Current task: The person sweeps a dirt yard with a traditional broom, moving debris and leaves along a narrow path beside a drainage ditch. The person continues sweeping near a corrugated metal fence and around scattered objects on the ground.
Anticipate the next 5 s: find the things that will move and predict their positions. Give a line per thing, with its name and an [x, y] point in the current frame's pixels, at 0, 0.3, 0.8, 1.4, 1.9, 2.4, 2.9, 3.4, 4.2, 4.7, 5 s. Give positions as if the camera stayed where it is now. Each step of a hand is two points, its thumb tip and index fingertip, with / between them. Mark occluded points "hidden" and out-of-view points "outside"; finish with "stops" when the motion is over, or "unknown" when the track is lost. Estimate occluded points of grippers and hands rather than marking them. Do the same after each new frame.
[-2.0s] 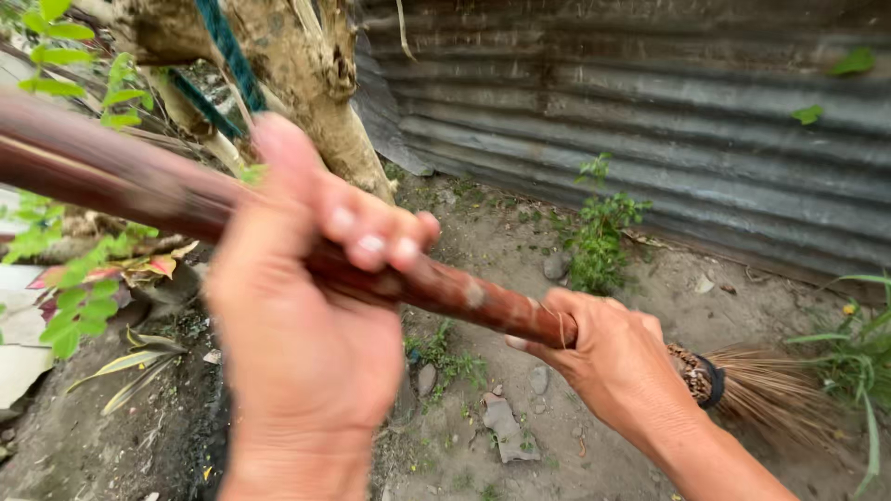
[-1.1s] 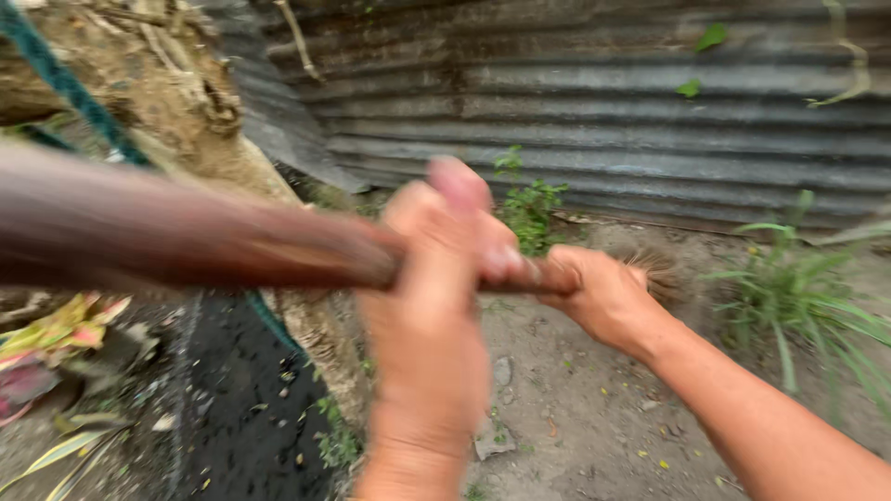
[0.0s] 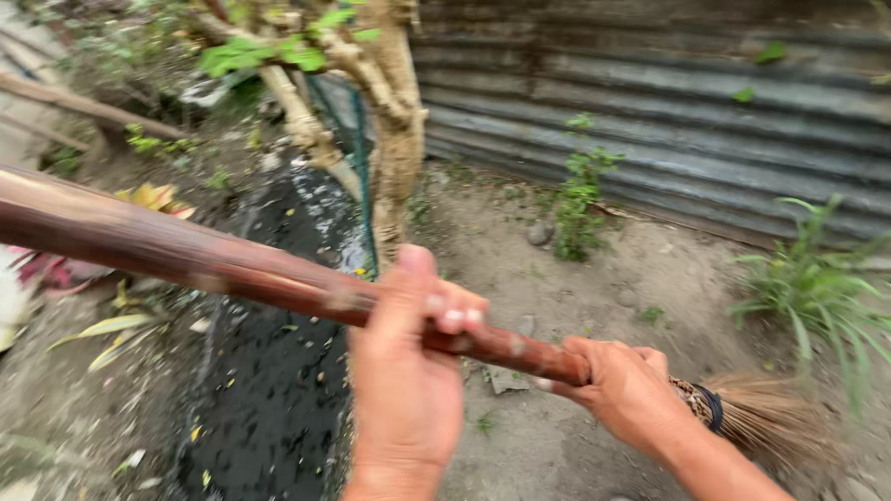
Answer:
stick broom with reddish wooden handle: [512, 349] [365, 341] [509, 400] [799, 421] outside outside outside outside outside outside outside
left hand: [402, 256]/[426, 309] [56, 243]/[155, 333] [265, 278]/[339, 385] [795, 303]/[807, 372] outside outside outside outside outside outside outside
right hand: [542, 385]/[585, 386] [415, 362]/[452, 352] [514, 424]/[569, 417] [749, 451]/[803, 450] [799, 402]/[837, 399] [834, 311]/[864, 307] [870, 232]/outside [850, 220]/[886, 225] outside outside outside

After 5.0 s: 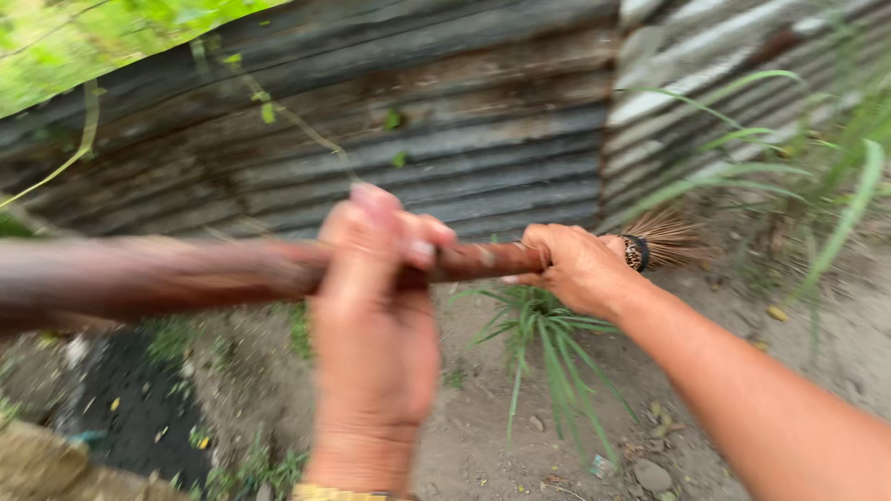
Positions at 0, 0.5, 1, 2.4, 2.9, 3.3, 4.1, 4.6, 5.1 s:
stick broom with reddish wooden handle: [479, 260] [568, 269] [558, 269] outside hidden hidden hidden hidden hidden
left hand: [363, 212]/[389, 240] [488, 191]/[497, 243] [334, 7]/[376, 164] unknown
right hand: [511, 284]/[547, 273] [589, 301]/[633, 302] [593, 309]/[650, 329] outside outside outside outside outside outside

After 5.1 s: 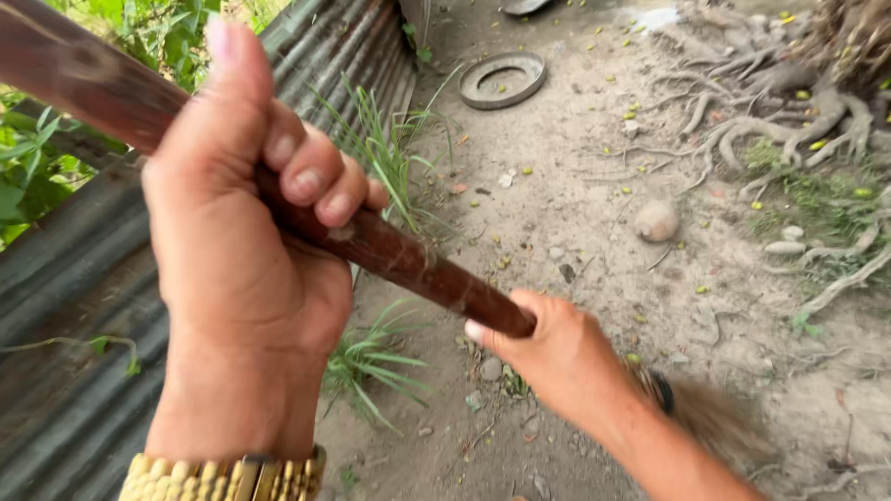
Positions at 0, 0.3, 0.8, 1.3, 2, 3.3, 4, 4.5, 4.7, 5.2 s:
stick broom with reddish wooden handle: [425, 269] [461, 261] [470, 233] [364, 197] [384, 171] [493, 87] [497, 94] [459, 112] [496, 124] [522, 13]
left hand: [206, 23]/[250, 157] [416, 88]/[398, 157] [395, 88]/[397, 155] [203, 24]/[232, 110] [247, 22]/[268, 93] outside outside outside/[409, 11] outside/[462, 37] outside
right hand: [473, 331]/[509, 348] [472, 316]/[496, 337] [508, 289]/[521, 279] [432, 262]/[455, 272] [432, 228]/[449, 227] [530, 156]/[534, 160] [528, 167]/[542, 173] [493, 179]/[503, 186] [509, 185]/[512, 187] [539, 88]/[543, 89]

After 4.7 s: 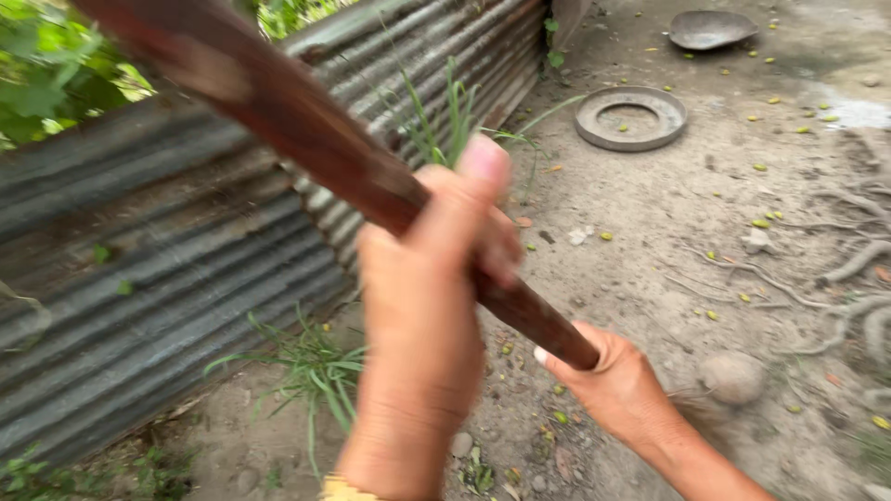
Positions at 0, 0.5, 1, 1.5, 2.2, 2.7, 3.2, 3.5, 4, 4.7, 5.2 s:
stick broom with reddish wooden handle: [526, 312] [638, 183] [839, 161] [847, 162] [782, 143] [767, 123] [736, 141] [674, 131] [564, 269] hidden outside
left hand: [500, 135]/[479, 241] outside/[578, 7] outside outside outside/[842, 44] outside/[810, 8] [787, 2]/[782, 48] outside/[726, 18] [541, 149]/[564, 220] unknown
right hand: [532, 352]/[537, 351] [630, 255]/[638, 255] [777, 230]/[772, 229] [804, 234]/[802, 230] [744, 208]/[740, 208] [727, 195]/[728, 198] [700, 202]/[705, 205] [646, 204]/[664, 209] [564, 307]/[576, 301] unknown

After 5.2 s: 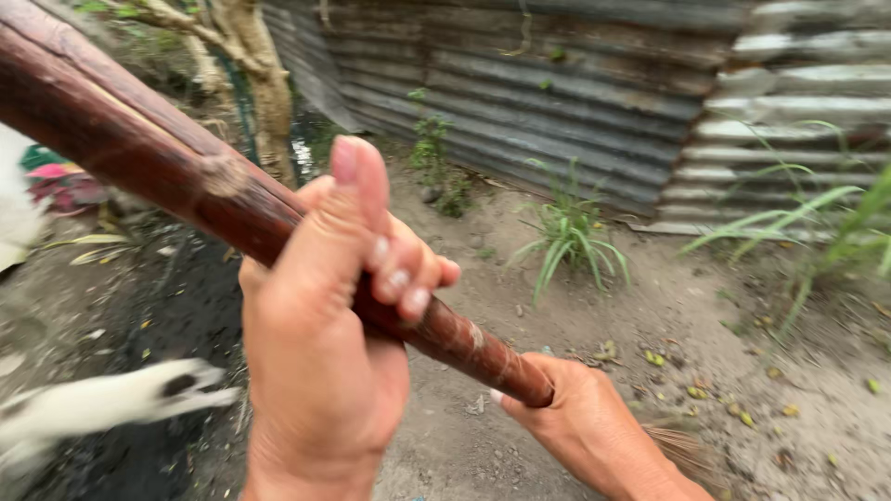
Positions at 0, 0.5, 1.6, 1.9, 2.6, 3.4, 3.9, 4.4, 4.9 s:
stick broom with reddish wooden handle: [466, 347] [531, 306] [614, 234] [593, 243] [600, 260] [683, 303] [553, 219] [578, 297] [496, 210]
left hand: [337, 152]/[366, 262] [578, 114]/[546, 230] outside/[570, 89] [672, 99]/[650, 181] [635, 148]/[625, 208] [727, 189]/[710, 241] outside/[513, 47] [515, 141]/[521, 213] outside/[526, 5]
right hand: [489, 398]/[512, 399] [497, 342]/[494, 327] [616, 303]/[643, 306] [556, 287]/[557, 272] [576, 301]/[609, 302] [646, 343]/[665, 343] [539, 298]/[545, 296] [582, 359]/[595, 355] [457, 335]/[504, 361]

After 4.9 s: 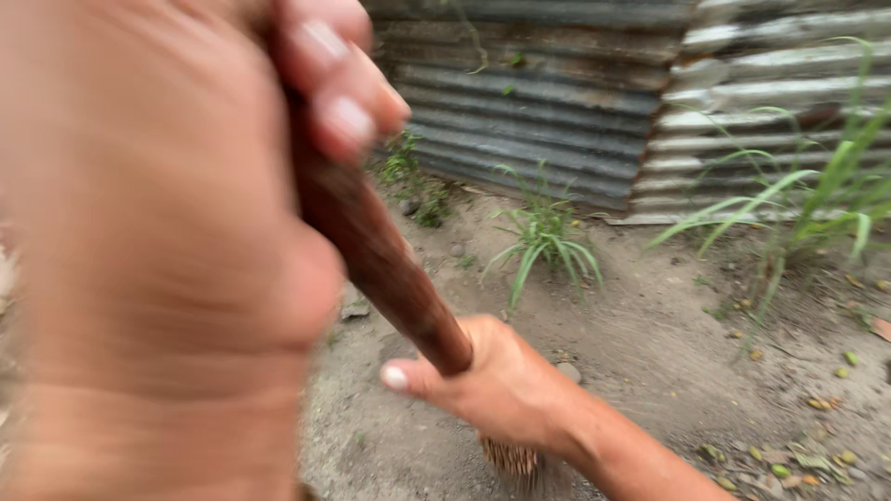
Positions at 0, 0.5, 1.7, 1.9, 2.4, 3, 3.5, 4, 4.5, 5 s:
stick broom with reddish wooden handle: [383, 264] [530, 282] [636, 139] [626, 103] [728, 90] outside outside outside outside outside
left hand: [299, 44]/[286, 119] outside/[419, 108] [649, 7]/[635, 50] outside/[588, 9] outside outside outside outside outside outside
right hand: [389, 377]/[443, 395] [540, 351]/[564, 355] [627, 208]/[635, 208] [631, 175]/[649, 183] [699, 164]/[717, 171] [846, 103]/[845, 119] outside outside outside outside

